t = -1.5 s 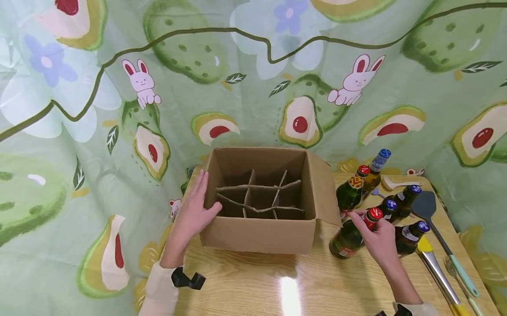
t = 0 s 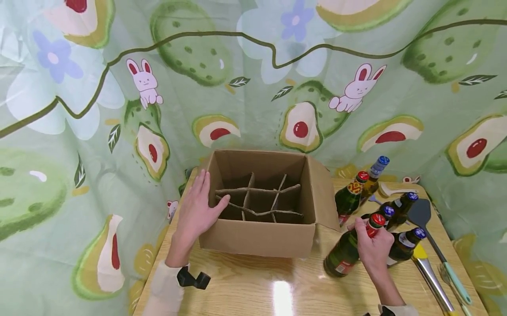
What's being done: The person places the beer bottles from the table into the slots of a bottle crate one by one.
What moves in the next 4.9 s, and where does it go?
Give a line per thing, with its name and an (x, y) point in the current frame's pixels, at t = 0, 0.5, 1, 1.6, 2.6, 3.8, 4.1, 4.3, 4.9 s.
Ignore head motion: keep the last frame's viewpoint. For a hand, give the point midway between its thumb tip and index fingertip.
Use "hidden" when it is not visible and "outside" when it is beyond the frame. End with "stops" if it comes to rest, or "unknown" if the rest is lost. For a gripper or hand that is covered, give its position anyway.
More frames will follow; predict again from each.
green beer bottle with red neck label: (349, 248) (367, 238) (395, 190) (300, 140) (242, 157) (232, 175) stops
right hand: (354, 220) (374, 207) (421, 164) (314, 104) (234, 134) (228, 167) (226, 166) (227, 165) (226, 153)

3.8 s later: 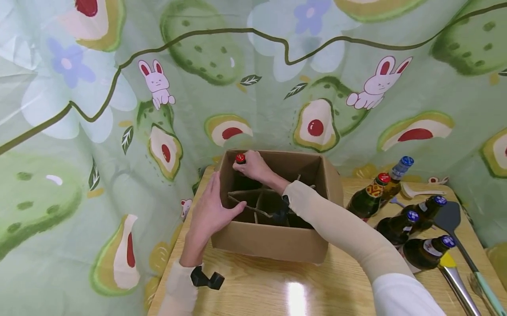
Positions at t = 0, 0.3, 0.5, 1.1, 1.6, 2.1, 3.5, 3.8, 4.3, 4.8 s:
right hand: (239, 167) (237, 166) (238, 166) (237, 154) (275, 152) (323, 156) (367, 187) (367, 186) (366, 184) (374, 184)

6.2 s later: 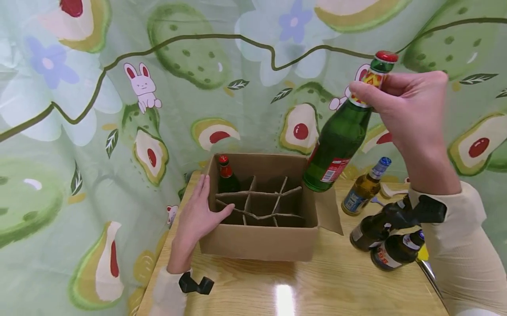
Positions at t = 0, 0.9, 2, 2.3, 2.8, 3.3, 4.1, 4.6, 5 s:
green beer bottle with yellow patterned neck label: (343, 133) (269, 159) (263, 176) (263, 178) stops
right hand: (353, 89) (263, 138) (259, 164) (259, 168) (261, 173) (263, 171) (259, 168) (277, 154) (346, 139)

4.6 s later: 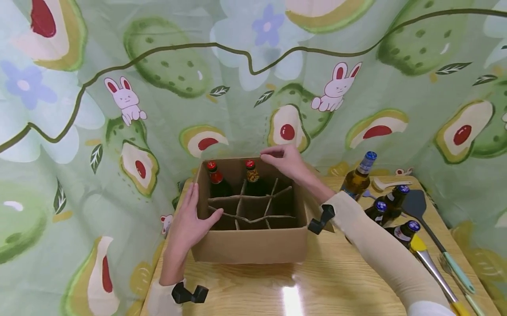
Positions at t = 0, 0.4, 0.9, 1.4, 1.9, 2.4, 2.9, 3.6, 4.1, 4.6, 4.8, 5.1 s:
golden beer bottle with blue label: (356, 181) (356, 181) (356, 181) (354, 184) (354, 184) (354, 184) (354, 183) (358, 175) (374, 138) (325, 138) (300, 148) (263, 170)
right hand: (263, 156) (329, 137) (360, 146) (359, 157) (357, 167) (356, 170) (351, 170) (359, 158) (384, 120) (337, 113) (311, 122) (267, 149)

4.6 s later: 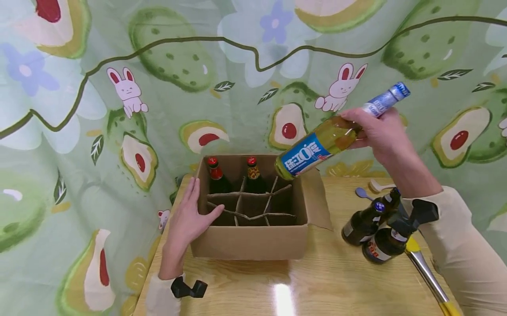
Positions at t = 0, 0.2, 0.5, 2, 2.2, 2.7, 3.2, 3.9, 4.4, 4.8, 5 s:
golden beer bottle with blue label: (330, 138) (305, 146) (267, 168) (251, 197) (251, 201) stops
dark stubby beer bottle with blue cap: (385, 245) (385, 245) (385, 245) (385, 245) (385, 245) (385, 245) (385, 245) (385, 245) (385, 245) (385, 245) (393, 233)
right hand: (343, 114) (316, 122) (271, 146) (247, 195) (248, 200) (250, 200) (249, 195) (271, 206) (335, 209) (403, 216) (400, 225)

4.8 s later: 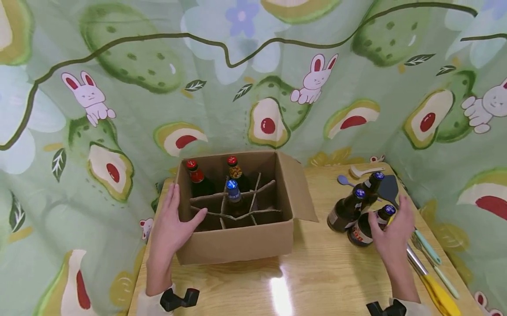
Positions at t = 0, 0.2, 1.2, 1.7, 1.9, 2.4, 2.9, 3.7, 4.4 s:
dark stubby beer bottle with blue cap: (368, 228) (369, 228) (367, 231) (364, 239) (363, 244) (363, 231) hidden (261, 177) (258, 184)
right hand: (382, 202) (379, 210) (370, 219) (369, 226) (369, 227) (378, 211) (371, 160) (270, 155) (258, 168)

